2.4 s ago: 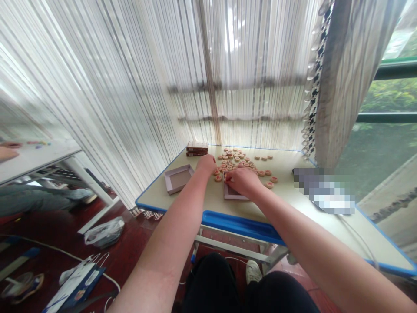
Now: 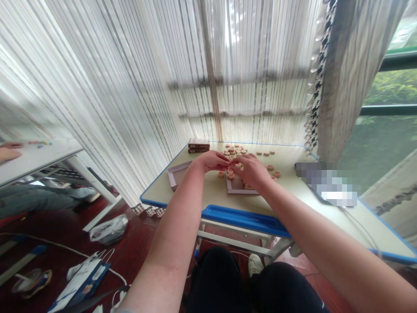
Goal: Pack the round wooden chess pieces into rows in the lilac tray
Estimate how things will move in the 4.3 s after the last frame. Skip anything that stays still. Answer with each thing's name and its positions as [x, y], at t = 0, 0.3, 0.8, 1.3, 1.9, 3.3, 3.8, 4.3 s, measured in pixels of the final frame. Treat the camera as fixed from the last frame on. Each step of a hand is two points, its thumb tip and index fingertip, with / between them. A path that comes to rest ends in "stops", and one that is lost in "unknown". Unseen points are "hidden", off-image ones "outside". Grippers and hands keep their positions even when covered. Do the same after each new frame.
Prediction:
round wooden chess piece: [229, 163] [231, 164] [231, 173] stops
left hand: [233, 165]/[232, 163] [233, 166]/[232, 164] [218, 155]/[218, 150] [217, 155]/[215, 150] [216, 158]/[218, 154] [222, 162]/[225, 159] [217, 161]/[220, 158] [218, 161]/[222, 157]
right hand: [233, 166]/[233, 164] [234, 166]/[234, 164] [230, 171]/[236, 170] [232, 171]/[232, 172] [238, 162]/[236, 163] [270, 164]/[266, 159] [267, 167]/[263, 161] [262, 162]/[259, 159]

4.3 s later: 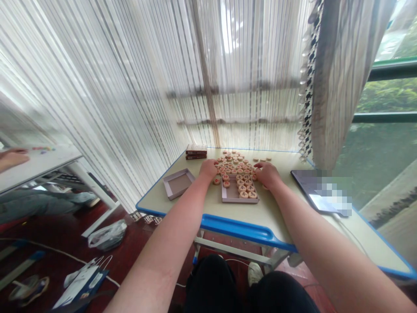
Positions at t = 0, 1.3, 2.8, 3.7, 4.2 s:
right hand: [258, 169]/[254, 166] [234, 158]/[231, 159] [228, 156]/[226, 157] [225, 150]/[227, 149] [262, 168]/[262, 167]

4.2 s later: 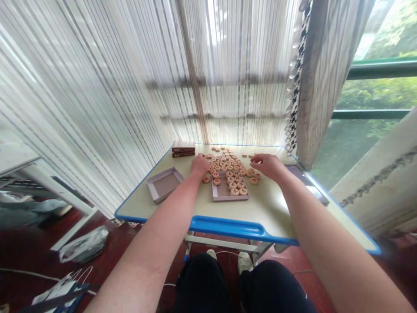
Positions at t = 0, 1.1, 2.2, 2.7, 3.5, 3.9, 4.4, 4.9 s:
round wooden chess piece: hidden [247, 168] [217, 179] stops
round wooden chess piece: hidden hidden hidden hidden hidden hidden [259, 173] [222, 184]
right hand: [252, 164]/[251, 162] [249, 173]/[246, 168] [218, 182]/[219, 179] [216, 182]/[216, 180] [226, 174]/[225, 171] [259, 173]/[259, 167] [257, 175]/[258, 171] [227, 185]/[225, 183]

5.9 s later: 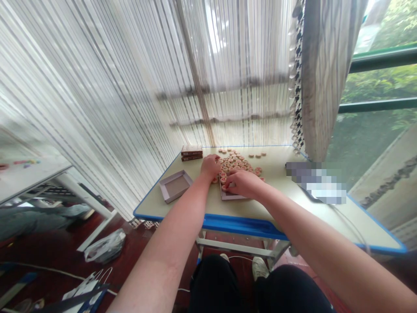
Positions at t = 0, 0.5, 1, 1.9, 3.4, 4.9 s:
right hand: [227, 188]/[226, 188] [230, 179]/[230, 182] [230, 179]/[230, 180] [228, 176]/[229, 176] [257, 156]/[255, 151] [257, 158]/[257, 157]

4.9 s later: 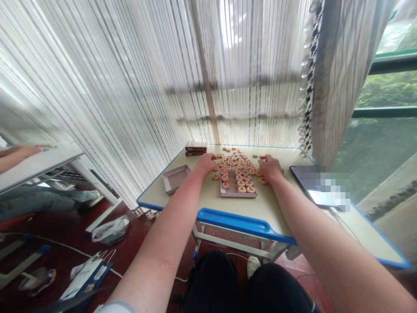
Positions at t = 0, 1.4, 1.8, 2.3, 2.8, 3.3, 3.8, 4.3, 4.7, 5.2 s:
left hand: [216, 163]/[216, 161] [220, 164]/[219, 164] [227, 157]/[224, 165] [229, 157]/[227, 159] [230, 155]/[227, 164] [230, 154]/[227, 164] [229, 153]/[227, 162] stops
right hand: [261, 159]/[261, 158] [245, 158]/[243, 165] [247, 162]/[240, 168] [255, 162]/[250, 159] [250, 166]/[246, 168] [244, 166]/[244, 169] [241, 166]/[244, 169] [248, 160]/[249, 161] [250, 164]/[245, 162] [249, 167]/[244, 167]

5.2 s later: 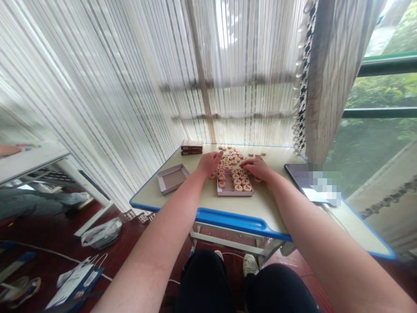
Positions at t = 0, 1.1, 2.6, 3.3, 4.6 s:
left hand: [223, 152]/[222, 161] [214, 162]/[217, 161] [218, 150]/[219, 153] stops
right hand: [245, 166]/[240, 166] [261, 165]/[259, 164] [241, 157]/[237, 155] [233, 154]/[233, 151] [235, 151]/[234, 149]

